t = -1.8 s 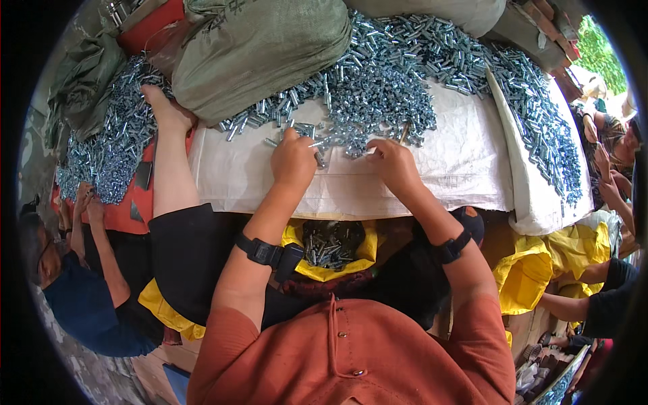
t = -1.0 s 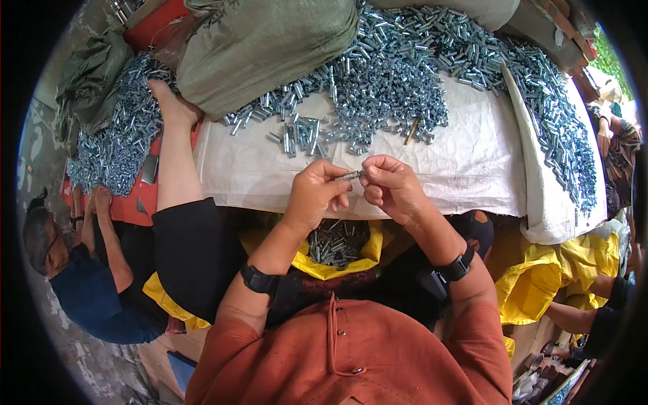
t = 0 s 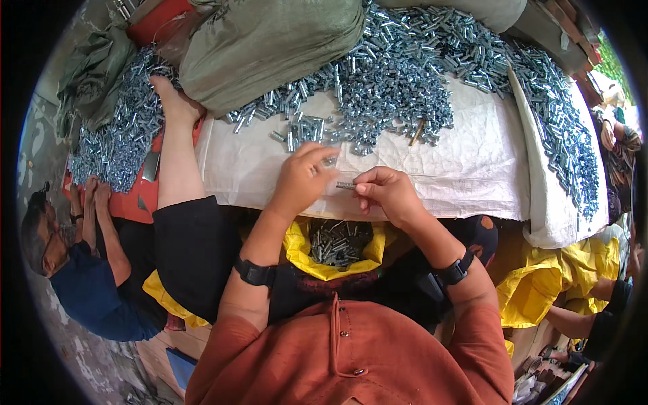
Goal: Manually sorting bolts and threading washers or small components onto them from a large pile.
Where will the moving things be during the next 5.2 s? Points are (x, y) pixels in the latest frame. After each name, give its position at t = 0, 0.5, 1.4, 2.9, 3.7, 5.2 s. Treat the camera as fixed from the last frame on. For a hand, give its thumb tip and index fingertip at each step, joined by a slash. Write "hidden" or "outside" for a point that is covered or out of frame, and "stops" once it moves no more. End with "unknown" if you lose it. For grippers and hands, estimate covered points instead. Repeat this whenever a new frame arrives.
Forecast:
silver metal sleeve: hidden hidden (357, 176) (333, 224) hidden hidden
silver metal sleeve: hidden hidden hidden (291, 137) (337, 167) hidden
left hand: (333, 174)/(337, 160) (324, 159)/(326, 151) (350, 180)/(349, 177) (294, 144)/(289, 128) (327, 161)/(325, 161) (306, 155)/(312, 145)
right hand: (359, 184)/(357, 183) (373, 157)/(372, 150) (372, 168)/(367, 169) (355, 197)/(348, 190) (376, 167)/(376, 165) (358, 184)/(355, 181)

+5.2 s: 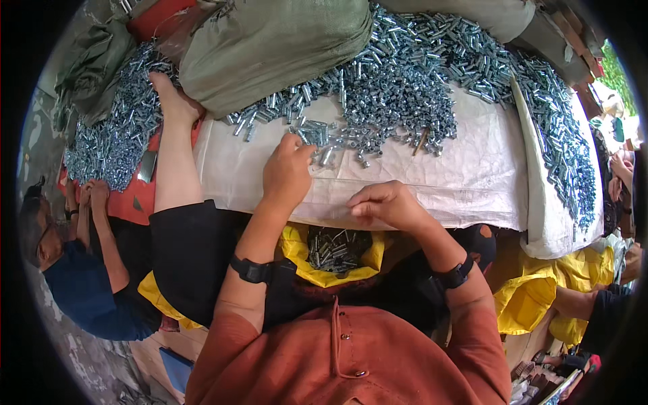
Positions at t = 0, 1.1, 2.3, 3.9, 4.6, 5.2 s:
left hand: (310, 160)/(317, 150) (357, 189)/(357, 183) (331, 164)/(329, 158) (319, 240)/(319, 228) (104, 116)/(115, 106) (114, 151)/(123, 137)
right hand: (363, 193)/(360, 188) (379, 177)/(374, 179) (385, 157)/(387, 147) (366, 228)/(361, 228) (349, 208)/(351, 186) (361, 197)/(364, 173)

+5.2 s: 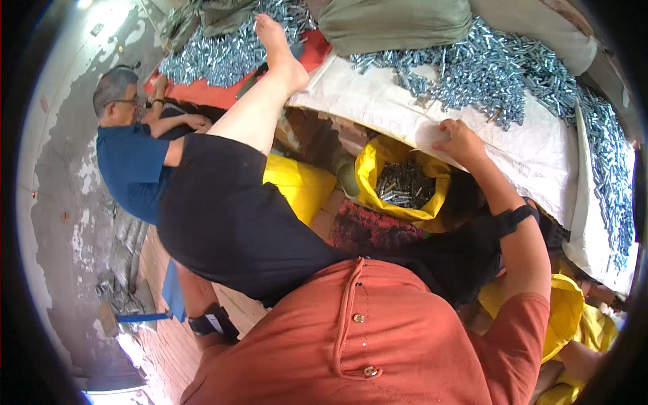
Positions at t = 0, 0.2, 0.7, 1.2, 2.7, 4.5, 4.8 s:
left hand: (271, 24)/(270, 28) (298, 63)/(290, 67) (203, 191)/(218, 180) (245, 163)/(260, 159) (396, 79)/(398, 73) (431, 119)/(432, 116) (424, 113)/(425, 106)
right hand: (438, 146)/(445, 129) (437, 146)/(445, 130) (438, 147)/(447, 132) (441, 148)/(449, 133) (452, 130)/(454, 127) (442, 112)/(441, 114) (436, 117)/(434, 116)

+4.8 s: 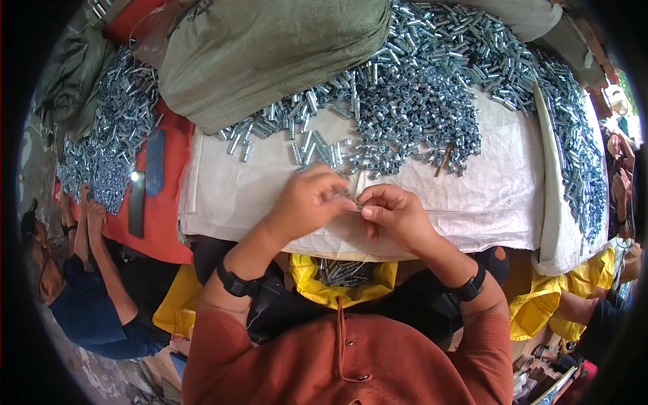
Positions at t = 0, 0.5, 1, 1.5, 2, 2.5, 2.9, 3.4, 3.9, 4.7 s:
silver metal sleeve: hidden hidden (347, 190) (363, 201) (360, 208) hidden hidden hidden hidden hidden
silver metal sleeve: hidden hidden hidden hidden hidden hidden (305, 155) (359, 196) (361, 198) (346, 225)
left hand: (347, 206)/(346, 192) (304, 173)/(303, 166) (345, 196)/(346, 188) (357, 208)/(358, 200) (356, 209)/(359, 206) (307, 161)/(317, 145) (302, 161)/(307, 136) (343, 189)/(341, 187) (347, 194)/(346, 191) (316, 181)/(319, 169)
right hand: (366, 208)/(361, 202) (400, 177)/(400, 170) (390, 185)/(387, 180) (380, 191)/(377, 195) (369, 205)/(362, 201) (376, 207)/(375, 197) (393, 177)/(393, 169) (381, 192)/(372, 189) (379, 191)/(374, 192) (366, 228)/(360, 224)

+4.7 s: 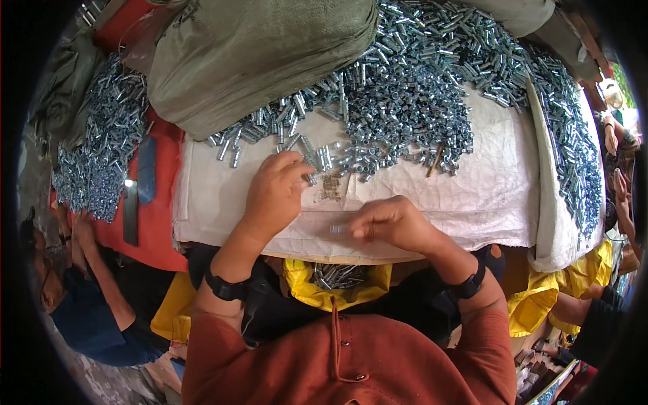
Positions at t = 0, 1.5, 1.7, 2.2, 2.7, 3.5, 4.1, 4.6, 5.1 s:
silver metal sleeve: (309, 178) (352, 202) (350, 204) (332, 232) hidden hidden hidden hidden hidden
silver metal sleeve: hidden hidden hidden hidden (320, 175) (353, 203) (345, 214) hidden hidden
silver metal sleeve: hidden hidden hidden hidden hidden hidden hidden (314, 159) (343, 188)
left hand: (308, 185)/(311, 172) (346, 210)/(345, 201) (344, 212)/(344, 204) (312, 179)/(316, 166) (320, 180)/(321, 172) (350, 210)/(351, 202) (314, 163)/(321, 151) (313, 165)/(315, 156) (342, 196)/(344, 186)
right hand: (359, 231)/(353, 227) (369, 192)/(363, 196) (367, 194)/(361, 197) (359, 232)/(352, 229) (380, 182)/(381, 174) (372, 195)/(369, 198) (358, 223)/(353, 218) (391, 173)/(391, 166) (385, 182)/(383, 170)

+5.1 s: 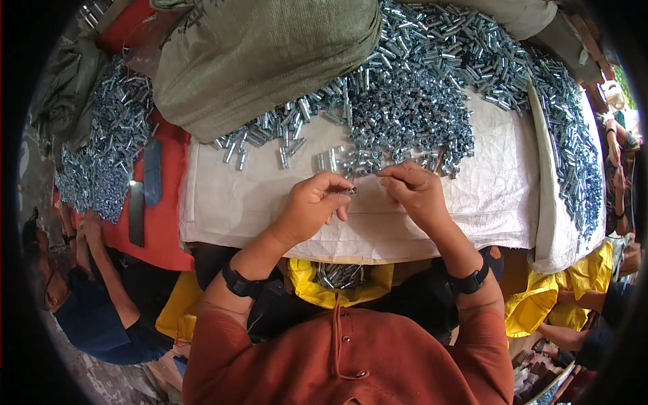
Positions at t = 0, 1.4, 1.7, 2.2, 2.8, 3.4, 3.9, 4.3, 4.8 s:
silver metal sleeve: hidden hidden (326, 175) (356, 202) (359, 205) hidden hidden hidden hidden
silver metal sleeve: hidden hidden hidden (333, 164) (333, 164) (334, 169) (344, 181) (359, 198) (357, 206)
left hand: (345, 199)/(348, 189) (320, 177)/(324, 168) (321, 180)/(322, 172) (352, 208)/(354, 198) (349, 203)/(353, 203) (326, 174)/(334, 160) (338, 186)/(337, 178) (353, 205)/(351, 196) (349, 208)/(349, 203)
right hand: (387, 185)/(385, 173) (398, 180)/(395, 166) (395, 177)/(396, 169) (373, 196)/(369, 196) (366, 207)/(364, 201) (386, 189)/(388, 180) (388, 181)/(388, 177) (377, 191)/(371, 193) (365, 205)/(359, 203)

